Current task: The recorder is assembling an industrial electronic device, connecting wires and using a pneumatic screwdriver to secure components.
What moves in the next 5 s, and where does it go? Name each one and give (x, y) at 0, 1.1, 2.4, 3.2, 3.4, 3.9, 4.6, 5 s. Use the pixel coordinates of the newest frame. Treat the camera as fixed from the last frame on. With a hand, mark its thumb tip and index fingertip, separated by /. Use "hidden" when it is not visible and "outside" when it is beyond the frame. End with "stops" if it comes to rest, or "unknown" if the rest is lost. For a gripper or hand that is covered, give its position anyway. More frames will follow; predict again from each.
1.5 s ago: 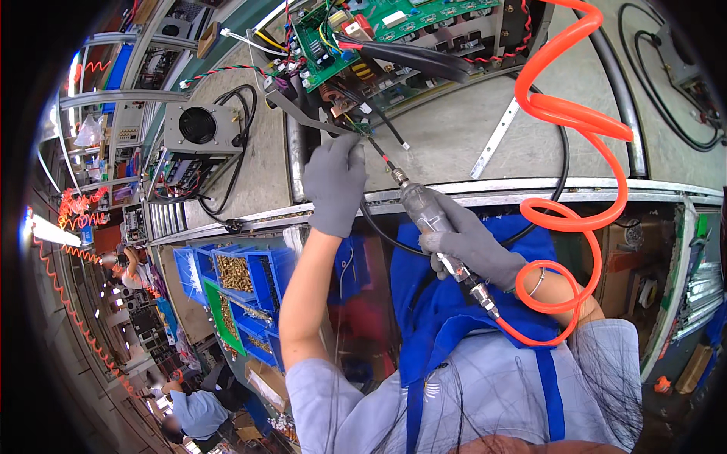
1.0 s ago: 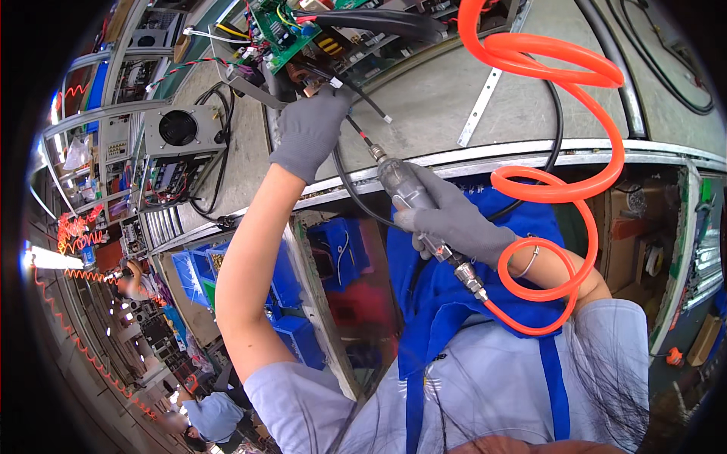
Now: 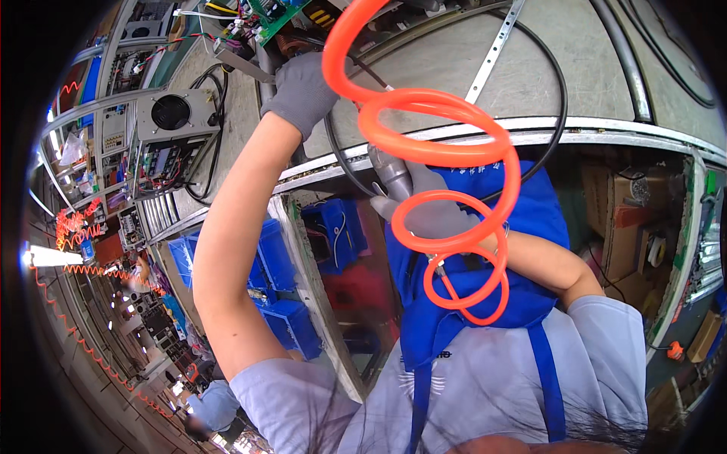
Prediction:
pneumatic screwdriver: (395, 179) (401, 160) (397, 162) (416, 148) (396, 157) (409, 151) (385, 160) (384, 158)
left hand: (335, 79)/(336, 74) (313, 99)/(284, 79) (334, 74)/(272, 44) (333, 75)/(264, 51) (334, 73)/(270, 44) (345, 73)/(271, 45) (341, 64)/(262, 45) (344, 63)/(293, 44)
right hand: (379, 202)/(400, 139) (387, 176)/(396, 123) (386, 178)/(392, 130) (403, 167)/(405, 123) (385, 184)/(399, 125) (397, 173)/(399, 127) (368, 176)/(384, 136) (364, 172)/(379, 133)

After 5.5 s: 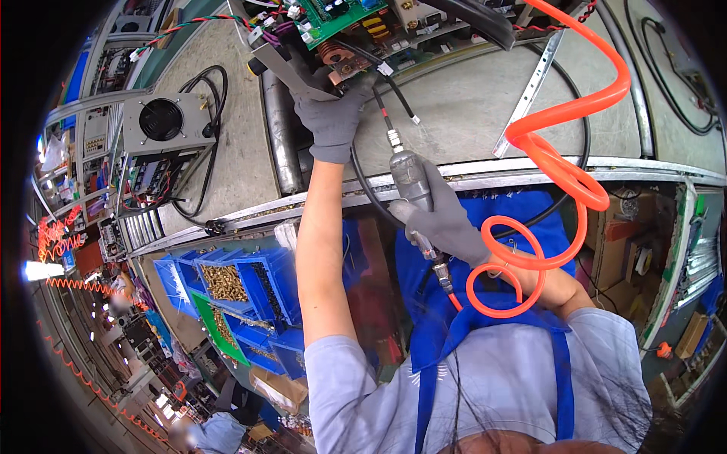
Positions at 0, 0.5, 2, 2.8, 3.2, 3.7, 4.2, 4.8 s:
pneumatic screwdriver: (413, 191) (416, 187) (416, 183) (632, 264) (632, 84) hidden hidden hidden
perforated silver metal bar: (532, 90) (532, 90) (532, 90) (532, 90) (540, 78) (469, 125) (493, 1) outside
left hand: (372, 79)/(337, 66) (366, 74)/(334, 61) (356, 76)/(332, 66) (383, 92)/(359, 87) (503, 132)/(482, 109) (395, 165)/(398, 148) (144, 129)/(166, 68) (485, 46)/(494, 32)
right hand: (393, 207)/(409, 162) (398, 198)/(407, 164) (397, 195)/(411, 152) (649, 227)/(620, 176) (600, 61)/(600, 53) unknown

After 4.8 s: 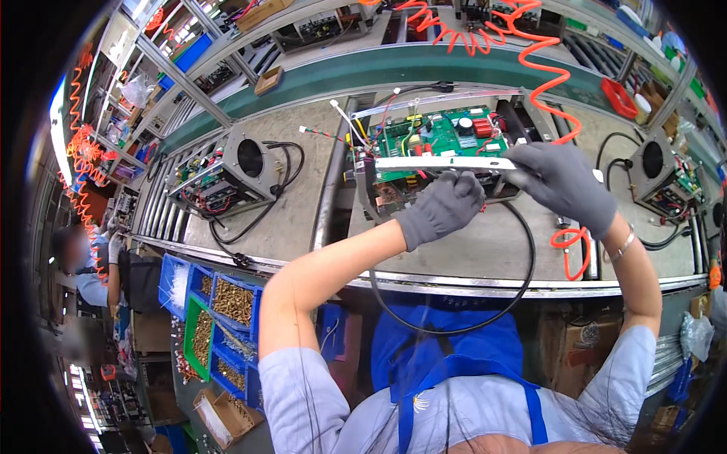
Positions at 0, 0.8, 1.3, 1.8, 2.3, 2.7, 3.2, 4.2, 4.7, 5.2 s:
perforated silver metal bar: (466, 165) (435, 152) (434, 153) (433, 157) (428, 146) (434, 146) (426, 145) (419, 148) (420, 144) (425, 139)
left hand: (469, 203)/(476, 194) (457, 225)/(478, 213) (382, 157)/(381, 151) (347, 108)/(346, 104) (351, 117)/(335, 100) (441, 158)/(443, 127) (427, 160)/(421, 142) (416, 157)/(414, 139) (415, 156)/(411, 138) (426, 152)/(421, 137)
right hand: (513, 177)/(511, 159) (485, 154)/(481, 142) (481, 157)/(477, 144) (475, 161)/(470, 146) (473, 153)/(467, 138) (464, 159)/(454, 141) (536, 151)/(538, 123) (499, 151)/(502, 139) (494, 153)/(501, 147) (504, 149)/(513, 137)

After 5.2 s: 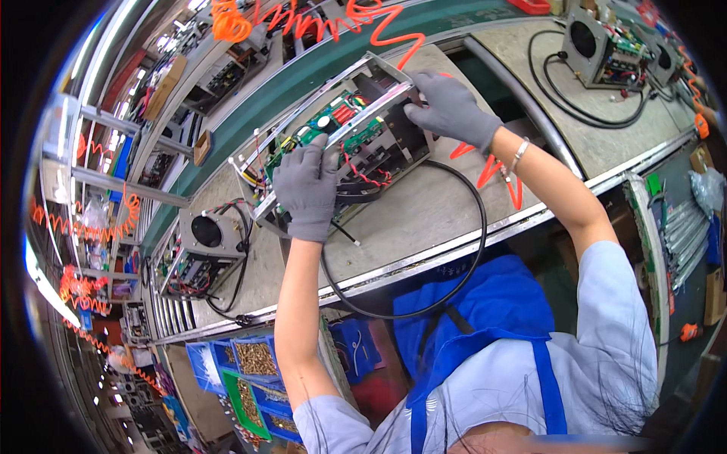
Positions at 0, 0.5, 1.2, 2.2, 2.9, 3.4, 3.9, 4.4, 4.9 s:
perforated silver metal bar: (334, 137) (308, 163) stops
small brass screws: hidden hidden hidden (353, 238) (384, 243) (399, 237) (367, 138) (367, 198) (367, 251)
left hand: (334, 151)/(324, 140) (284, 315)/(273, 306) (251, 374)/(248, 373) (342, 239)/(349, 230) (368, 245)/(377, 229) (390, 237)/(397, 231) (389, 241)/(395, 229) (392, 243)/(402, 238) (352, 243)/(374, 250)
right hand: (408, 106)/(414, 90) (428, 182)/(406, 158) (396, 227)/(375, 209) (359, 238)/(353, 231) (381, 248)/(371, 238) (402, 243)/(397, 227) (374, 153)/(375, 140) (361, 136)/(369, 119) (371, 255)/(370, 243)

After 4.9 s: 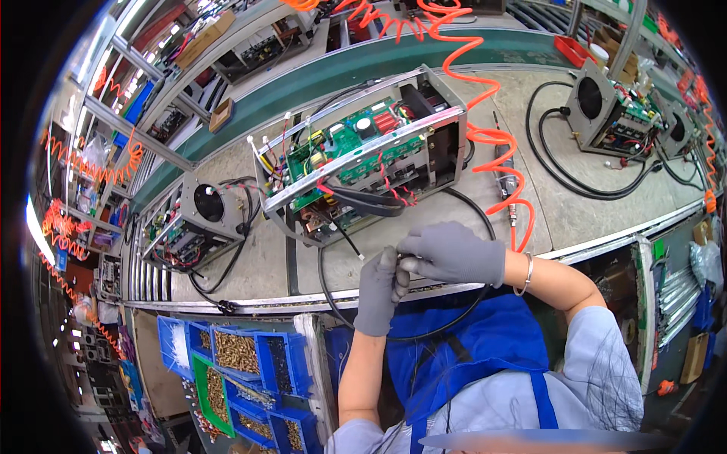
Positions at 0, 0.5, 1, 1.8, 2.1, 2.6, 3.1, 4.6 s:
pneumatic screwdriver: (507, 173) (507, 173) (507, 173) (507, 173) (507, 173) (507, 173) (507, 173) (595, 120)
small brass screws: (401, 259) (344, 192) (353, 187) hidden hidden hidden hidden hidden
left hand: (386, 246)/(404, 259) (325, 209)/(318, 201) (409, 251)/(413, 234) (326, 186)/(319, 157) (324, 188)/(320, 158) (328, 188)/(325, 158) (327, 191)/(325, 161) (291, 419)/(287, 420)
right hand: (408, 263)/(408, 250) (353, 206)/(359, 196) (361, 198)/(364, 186) (340, 187)/(347, 174) (341, 188)/(349, 179) (340, 181)/(344, 178) (341, 179)/(354, 189) (563, 158)/(555, 135)

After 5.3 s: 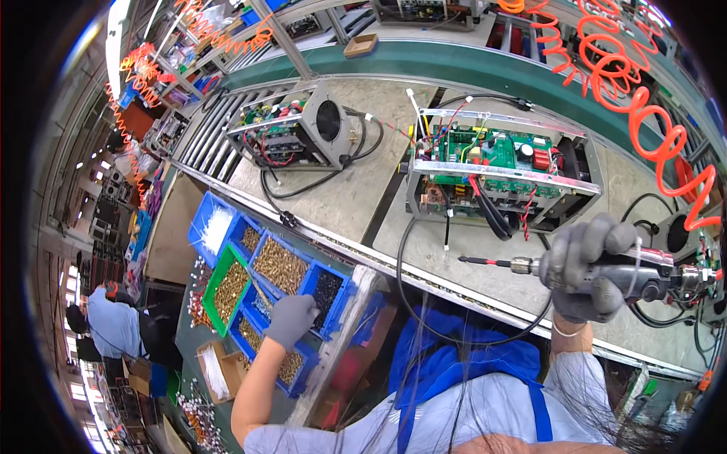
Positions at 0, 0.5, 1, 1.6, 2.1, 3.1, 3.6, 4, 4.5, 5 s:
pneumatic screwdriver: (613, 272) (587, 256) (624, 276) (630, 267) (590, 205) (564, 171) (479, 82) (446, 68) (424, 70) (408, 73)
yellow-green ground wire: (470, 145) (470, 145) (470, 145) (477, 149) (461, 172) (452, 176) (446, 172) (451, 167) (453, 166) (455, 160)
left hand: (314, 309)/(312, 307) (405, 207)/(419, 213) (485, 155)/(492, 186) (499, 173)/(498, 159) (430, 175)/(443, 173) (435, 172)/(444, 187) (427, 181)/(424, 158) (442, 178)/(425, 165) (442, 177)/(427, 165) (437, 159)/(434, 159)
right hand: (600, 292)/(614, 241) (588, 286)/(603, 203) (635, 271)/(671, 229) (645, 272)/(680, 232) (577, 212)/(589, 139) (525, 157)/(525, 102) (412, 95)/(407, 62) (392, 59)/(395, 47) (383, 51)/(387, 55) (360, 49)/(370, 53)

